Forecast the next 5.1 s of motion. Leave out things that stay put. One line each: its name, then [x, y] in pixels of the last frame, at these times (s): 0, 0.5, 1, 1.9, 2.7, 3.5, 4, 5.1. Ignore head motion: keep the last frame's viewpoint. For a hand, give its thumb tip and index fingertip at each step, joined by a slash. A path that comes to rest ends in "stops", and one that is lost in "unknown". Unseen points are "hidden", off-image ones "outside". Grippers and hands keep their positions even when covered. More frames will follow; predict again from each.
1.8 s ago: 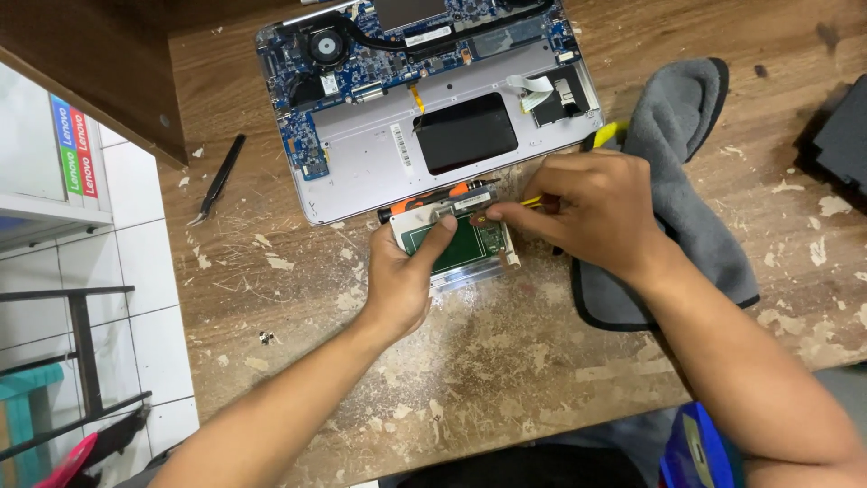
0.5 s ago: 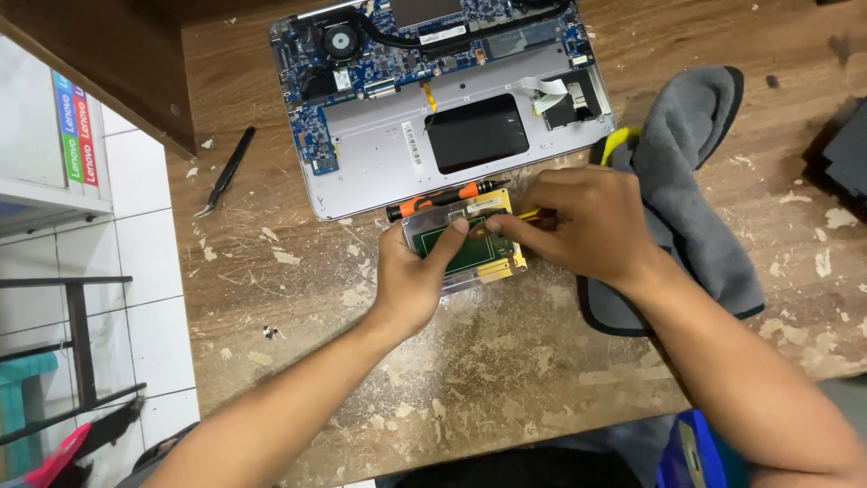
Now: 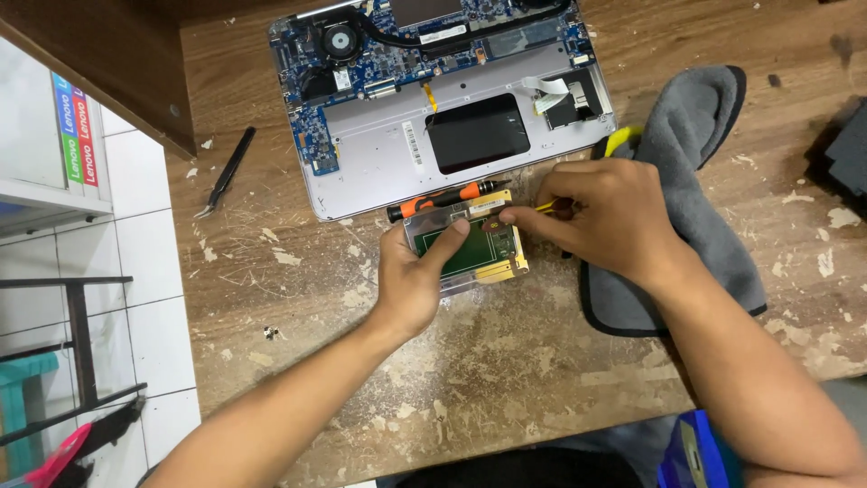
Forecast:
left hand: [461, 218]/[463, 220] [454, 219]/[458, 225] [460, 219]/[465, 228] [464, 220]/[472, 227] [458, 215]/[463, 220] [444, 220]/[447, 217] stops
right hand: [507, 208]/[544, 218] [506, 210]/[550, 222] [508, 213]/[551, 225] [511, 214]/[554, 225] [505, 207]/[546, 213] [515, 204]/[561, 214] [517, 207]/[564, 215] [512, 204]/[555, 215]

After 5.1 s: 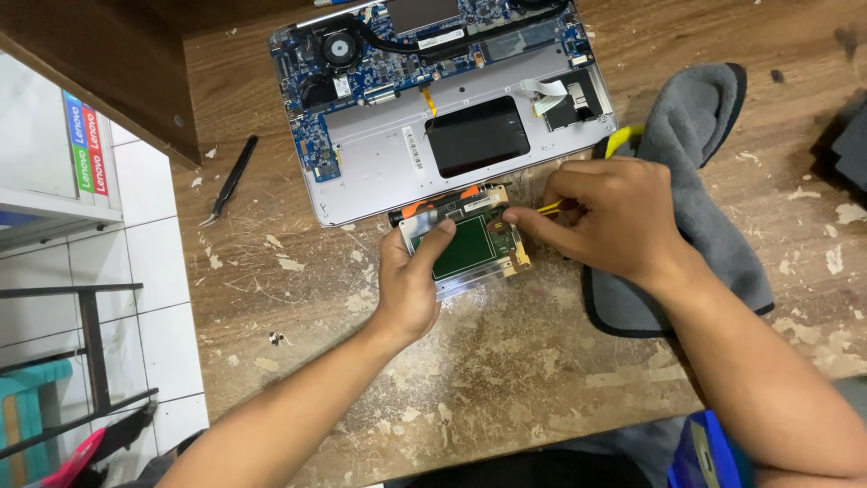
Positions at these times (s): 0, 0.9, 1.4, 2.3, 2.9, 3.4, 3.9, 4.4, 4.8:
small yellow-handled brush: [543, 209] [546, 214] [535, 208] [549, 221] [551, 217] [556, 196] [543, 217] [539, 206] [550, 199]
right hand: [512, 207]/[556, 218] [512, 213]/[556, 221] [501, 208]/[547, 214] [514, 223]/[554, 226] [514, 218]/[558, 223] [523, 193]/[568, 208] [508, 216]/[552, 226] [501, 201]/[545, 212] [515, 200]/[560, 206]

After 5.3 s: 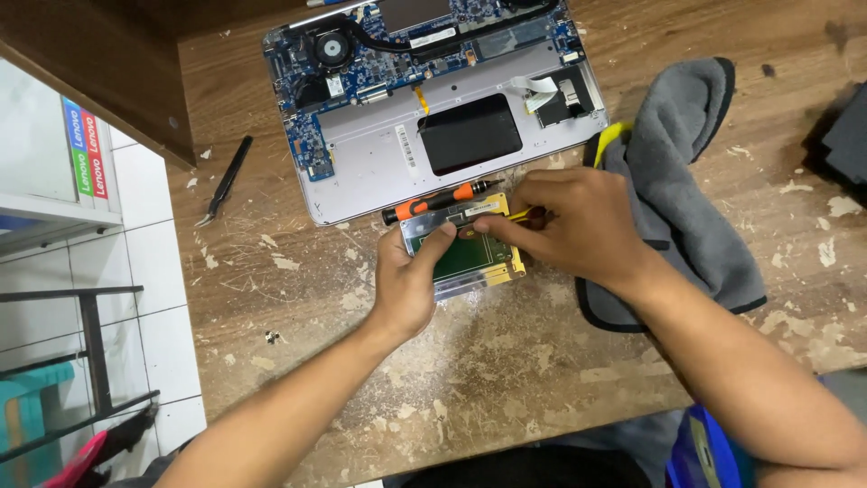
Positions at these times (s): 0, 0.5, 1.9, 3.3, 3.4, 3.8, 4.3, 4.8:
touchpad module with green board and metal frame: [461, 248] [457, 244] [459, 242] [452, 232] stops
small yellow-handled brush: [515, 217] [536, 199] [548, 203] [546, 197] [543, 198] [536, 196] [530, 213] [529, 209]
left hand: [452, 223]/[457, 220] [436, 224]/[441, 222] [438, 224]/[442, 224] [431, 216]/[433, 219] [430, 215]/[432, 217] [436, 219]/[442, 217] [430, 213]/[433, 211] [438, 210]/[441, 214]
right hand: [480, 216]/[518, 226] [501, 203]/[545, 208] [506, 208]/[553, 213] [508, 191]/[550, 209] [507, 194]/[548, 208] [501, 195]/[538, 205] [498, 213]/[537, 222] [496, 212]/[534, 215]

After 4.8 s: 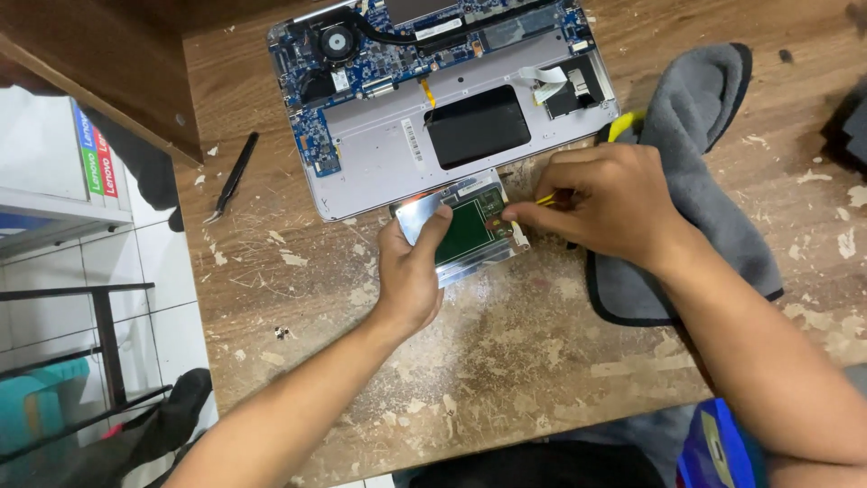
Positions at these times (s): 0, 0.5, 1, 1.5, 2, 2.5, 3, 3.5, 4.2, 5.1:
touchpad module with green board and metal frame: [462, 228] [468, 232] [474, 243] [467, 232] [468, 229] [459, 227] [459, 228] stops
small yellow-handled brush: [540, 202] [551, 193] [537, 207] [558, 190] [546, 200] [539, 214] [537, 201] [544, 208] [538, 200] [539, 200]
left hand: [447, 204]/[451, 208] [455, 212]/[459, 213] [463, 216]/[472, 213] [452, 212]/[460, 214] [451, 210]/[457, 210] [439, 212]/[442, 213] [442, 208]/[445, 213] [450, 210]/[455, 208] [443, 214]/[445, 217] [452, 208]/[455, 209]
right hand: [506, 205]/[546, 208] [512, 195]/[551, 201] [494, 214]/[530, 220] [522, 186]/[570, 201] [509, 198]/[549, 204] [501, 214]/[552, 223] [500, 205]/[541, 205] [513, 208]/[559, 214] [501, 199]/[543, 204] [501, 197]/[544, 201]

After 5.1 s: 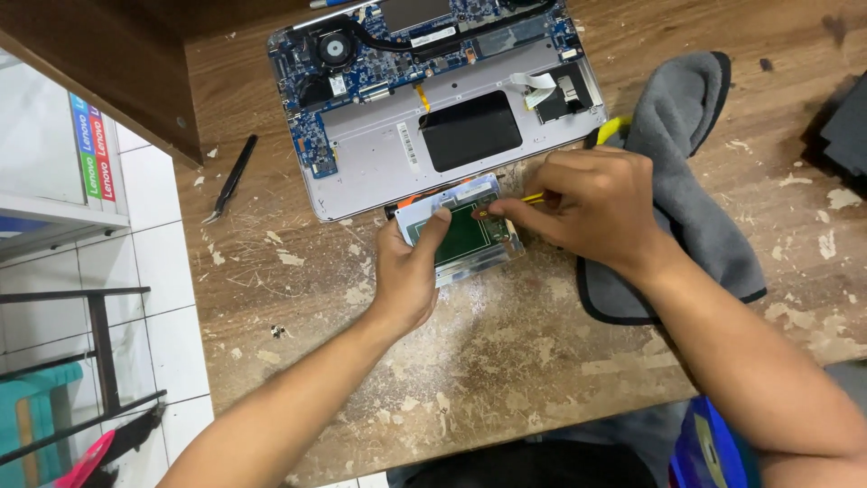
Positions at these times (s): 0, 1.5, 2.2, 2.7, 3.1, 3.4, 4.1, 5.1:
right hand: [493, 196]/[534, 200] [486, 201]/[525, 213] [508, 197]/[552, 202] [493, 193]/[533, 198] [508, 210]/[548, 223] [490, 208]/[532, 219] [508, 193]/[545, 201] [484, 204]/[520, 214]

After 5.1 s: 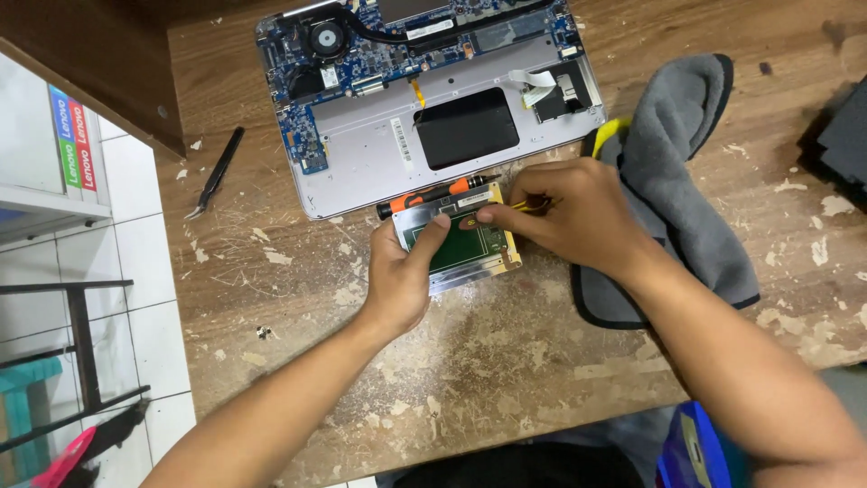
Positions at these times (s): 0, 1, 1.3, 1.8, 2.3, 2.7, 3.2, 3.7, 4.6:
small yellow-handled brush: [518, 207] [515, 214] [519, 209] [539, 189] [534, 202] stops
right hand: [479, 206]/[515, 217] [481, 212]/[511, 220] [484, 207]/[514, 214] [502, 188]/[542, 199] [500, 198]/[544, 211] [501, 201]/[543, 209] [498, 199]/[537, 203] [498, 199]/[537, 203] [495, 210]/[549, 208]

